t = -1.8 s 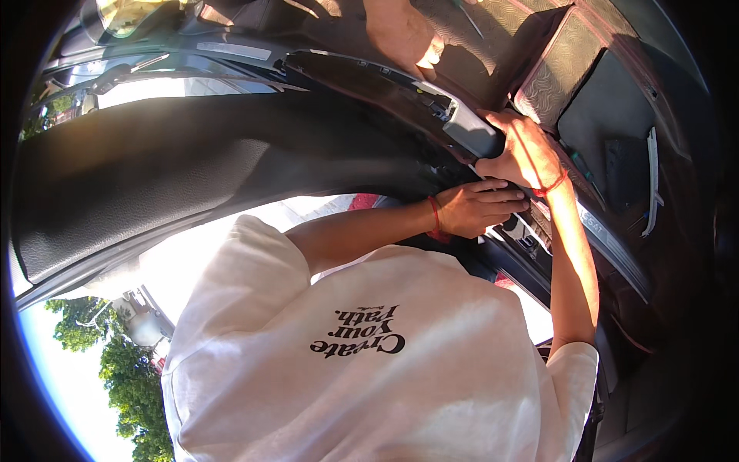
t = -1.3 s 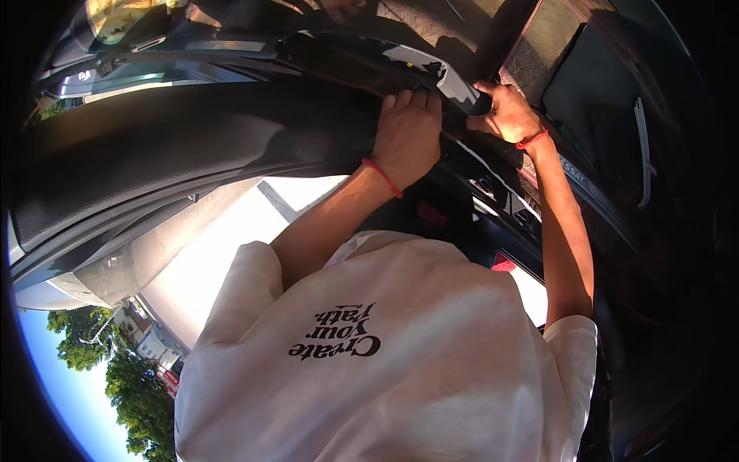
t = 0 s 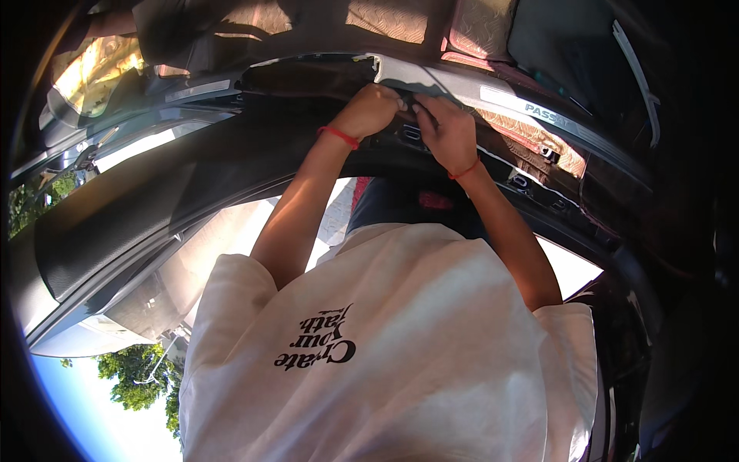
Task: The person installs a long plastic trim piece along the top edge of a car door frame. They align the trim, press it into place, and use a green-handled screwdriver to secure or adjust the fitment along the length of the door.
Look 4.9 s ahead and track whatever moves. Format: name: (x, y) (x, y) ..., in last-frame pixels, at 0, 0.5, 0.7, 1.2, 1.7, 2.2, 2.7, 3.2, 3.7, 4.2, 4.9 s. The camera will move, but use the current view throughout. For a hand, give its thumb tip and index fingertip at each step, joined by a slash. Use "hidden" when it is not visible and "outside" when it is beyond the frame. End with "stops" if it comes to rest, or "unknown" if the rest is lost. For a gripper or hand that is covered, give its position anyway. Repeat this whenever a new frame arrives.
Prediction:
left hand: (399, 103)/(401, 109) (393, 102)/(400, 109) (395, 104)/(398, 108) (392, 105)/(391, 99) (394, 106)/(392, 104) (396, 107)/(394, 103) (399, 109)/(394, 105) stops

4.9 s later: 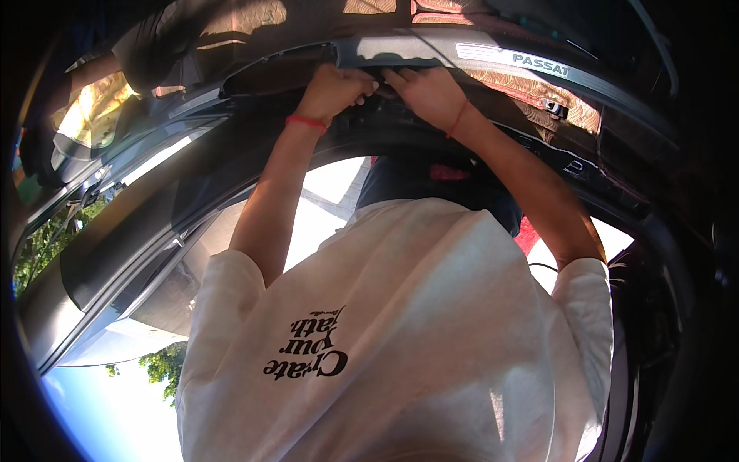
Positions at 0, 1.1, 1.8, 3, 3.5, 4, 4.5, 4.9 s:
long grey PASSAT door sill trim: (387, 50) (386, 51) (388, 49) (387, 51) (388, 48) (394, 55) (405, 54) (406, 57)
left hand: (374, 84)/(373, 85) (368, 85)/(367, 85) (375, 90)/(377, 88) (378, 90)/(378, 92) (369, 97)/(372, 95) (388, 151)/(382, 117) (118, 236)/(137, 178) (87, 162)/(115, 109)
right hand: (401, 88)/(391, 76) (394, 87)/(383, 73) (396, 70)/(397, 86) (388, 72)/(388, 93) (403, 67)/(394, 76) (443, 104)/(445, 79) (517, 81)/(506, 29) (512, 88)/(503, 41)

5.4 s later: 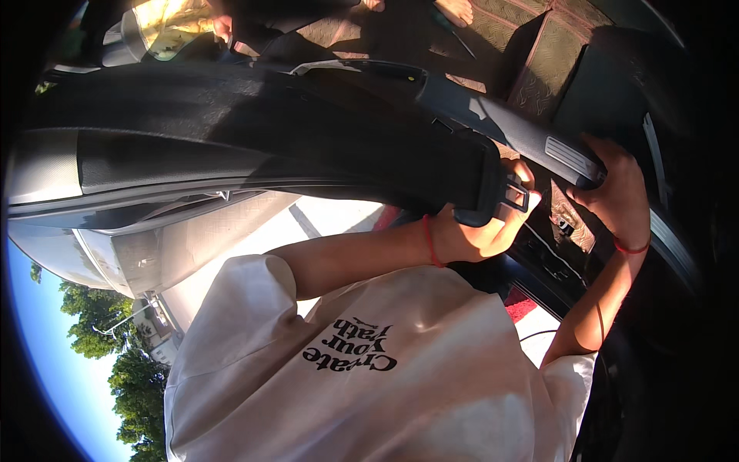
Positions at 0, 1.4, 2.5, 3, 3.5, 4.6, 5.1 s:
long grey PASSAT door sill trim: (473, 112) (490, 148) (481, 122) (491, 135) (470, 105) (548, 39) outside
black seat belt: (289, 121) (239, 124) (188, 247) (243, 247) (299, 181) (620, 5) hidden
left hand: (525, 204)/(518, 190) (491, 150)/(481, 147) (256, 219)/(326, 275) (384, 229)/(404, 250) (459, 274)/(478, 187) (574, 225)/(582, 184) outside
right hand: (579, 189)/(584, 139) (564, 210)/(568, 163) (395, 133)/(390, 108) (573, 202)/(557, 199) (599, 169)/(595, 171) (693, 151)/(692, 161) unknown

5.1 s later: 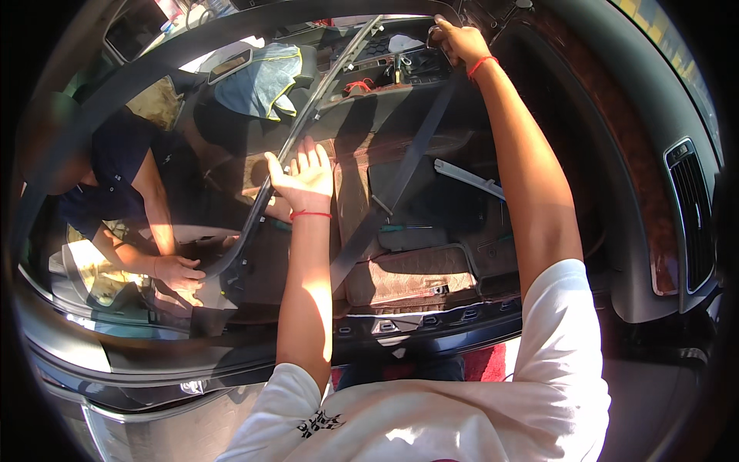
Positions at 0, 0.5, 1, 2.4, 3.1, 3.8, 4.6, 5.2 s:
long grey PASSAT door sill trim: (266, 196) (287, 201) (234, 300) (290, 311) (288, 316) (291, 318) (309, 319) (323, 320)
black seat belt: (312, 9) (441, 98) (370, 100) (126, 292) (126, 292) (126, 292) (126, 292) hidden
brown quilted floor mat: (356, 208) (356, 208) (356, 208) (356, 208) (355, 225) (363, 229) (358, 247) (366, 265)
left hand: (260, 154)/(292, 148) (293, 180)/(309, 171) (336, 216)/(361, 200) (423, 313)/(416, 295) (332, 334)/(318, 305) (342, 326)/(340, 298) (368, 326)/(364, 302) (401, 322)/(383, 294)
right hand: (432, 20)/(436, 40) (473, 5)/(476, 13) (420, 100)/(417, 100) (341, 316)/(299, 293) (306, 290)/(297, 286) (313, 289)/(316, 285) (336, 290)/(338, 285) (411, 326)/(383, 292)

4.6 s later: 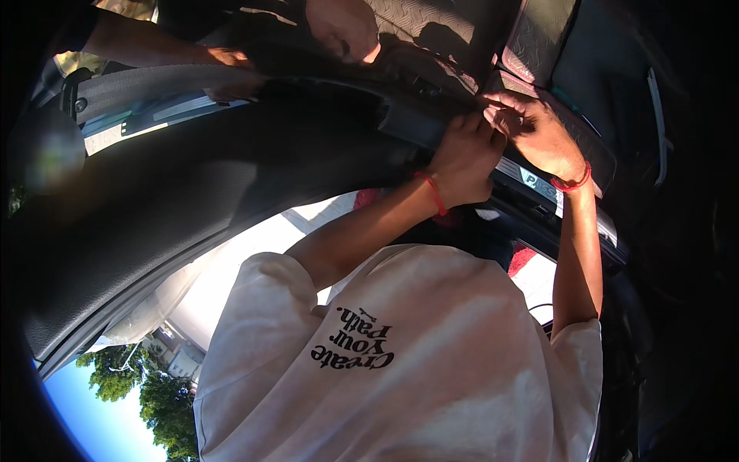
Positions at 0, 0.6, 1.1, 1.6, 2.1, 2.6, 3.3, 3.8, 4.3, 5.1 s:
long grey PASSAT door sill trim: (416, 125) (441, 141) (430, 130) (416, 141) (413, 157) (415, 157) (405, 172) (407, 157) (406, 161) (408, 163)
brown quilted floor mat: (529, 69) (518, 94) (518, 94) (518, 94) (518, 94) (518, 94) (512, 107) (514, 107) (506, 101) (511, 115)
left hand: (484, 175)/(496, 140) (524, 200)/(530, 154) (492, 190)/(497, 140) (477, 180)/(489, 155) (459, 214)/(486, 182) (466, 221)/(492, 185) (456, 221)/(487, 192) (475, 222)/(489, 181) (462, 211)/(487, 184) (464, 219)/(485, 193)
right hand: (487, 113)/(484, 102) (534, 216)/(543, 161) (549, 209)/(544, 156) (536, 227)/(537, 170) (552, 204)/(554, 195) unknown

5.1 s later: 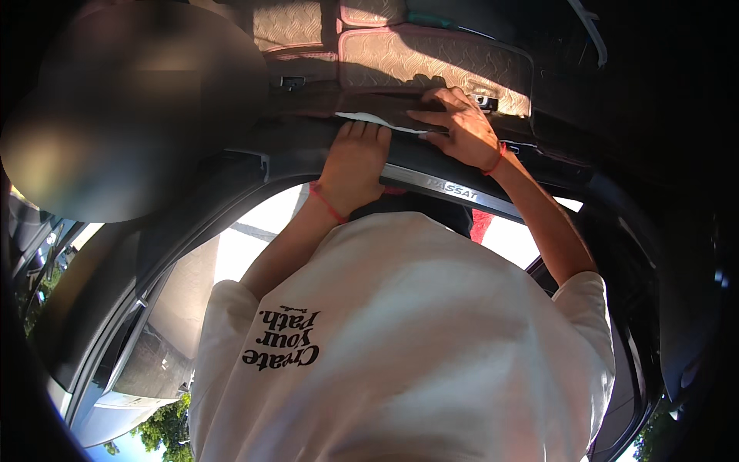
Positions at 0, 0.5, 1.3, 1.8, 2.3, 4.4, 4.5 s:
long grey PASSAT door sill trim: (300, 150) (302, 147) (307, 133) (304, 148) (309, 140) (316, 131) (316, 131)
brown quilted floor mat: (387, 64) (385, 56) (380, 37) (377, 46) (376, 30) (375, 21) (376, 22)
left hand: (375, 176)/(381, 145) (376, 167)/(382, 142) (384, 163)/(386, 129) (391, 172)/(392, 127) (387, 174)/(385, 130) (412, 182)/(414, 121) (412, 183)/(415, 123)
right hand: (431, 135)/(413, 111) (406, 137)/(390, 108) (315, 78)/(322, 73) (306, 104)/(309, 99) (296, 63)/(286, 54) (268, 88)/(289, 73) (267, 87)/(288, 73)

